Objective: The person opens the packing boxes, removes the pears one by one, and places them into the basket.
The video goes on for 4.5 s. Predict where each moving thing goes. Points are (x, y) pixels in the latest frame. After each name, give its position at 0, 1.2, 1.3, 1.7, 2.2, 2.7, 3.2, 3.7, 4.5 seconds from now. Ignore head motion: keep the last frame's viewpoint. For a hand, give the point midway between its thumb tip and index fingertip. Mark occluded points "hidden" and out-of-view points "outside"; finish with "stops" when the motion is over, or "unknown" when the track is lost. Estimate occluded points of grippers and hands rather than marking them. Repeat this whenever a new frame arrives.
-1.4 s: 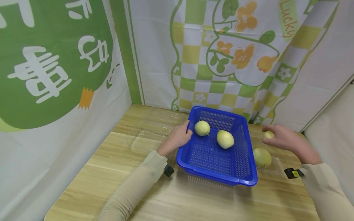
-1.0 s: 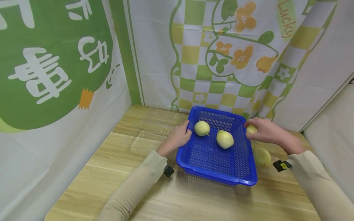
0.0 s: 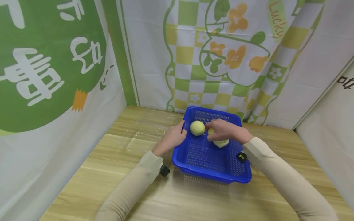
pale yellow pear: (216, 133) (201, 146) (201, 146) (200, 148) stops
right hand: (202, 135) (187, 145) (187, 146) (186, 145) (188, 140) (196, 135) (204, 134) (214, 130) (234, 133)

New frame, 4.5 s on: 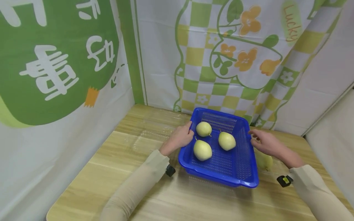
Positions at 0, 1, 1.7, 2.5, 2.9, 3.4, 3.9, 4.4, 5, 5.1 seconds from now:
pale yellow pear: (264, 160) (264, 160) (262, 159) (261, 159) (261, 159) (263, 149) (259, 137) (253, 134) (244, 134) (241, 133)
right hand: (242, 136) (249, 152) (246, 158) unknown

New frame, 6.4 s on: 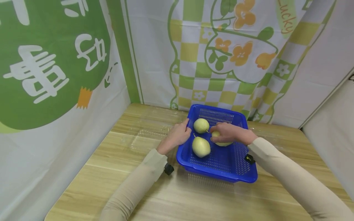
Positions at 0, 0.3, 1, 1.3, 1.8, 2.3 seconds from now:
pale yellow pear: (219, 136) (217, 140) (220, 148) stops
right hand: (205, 137) (204, 140) (206, 149) stops

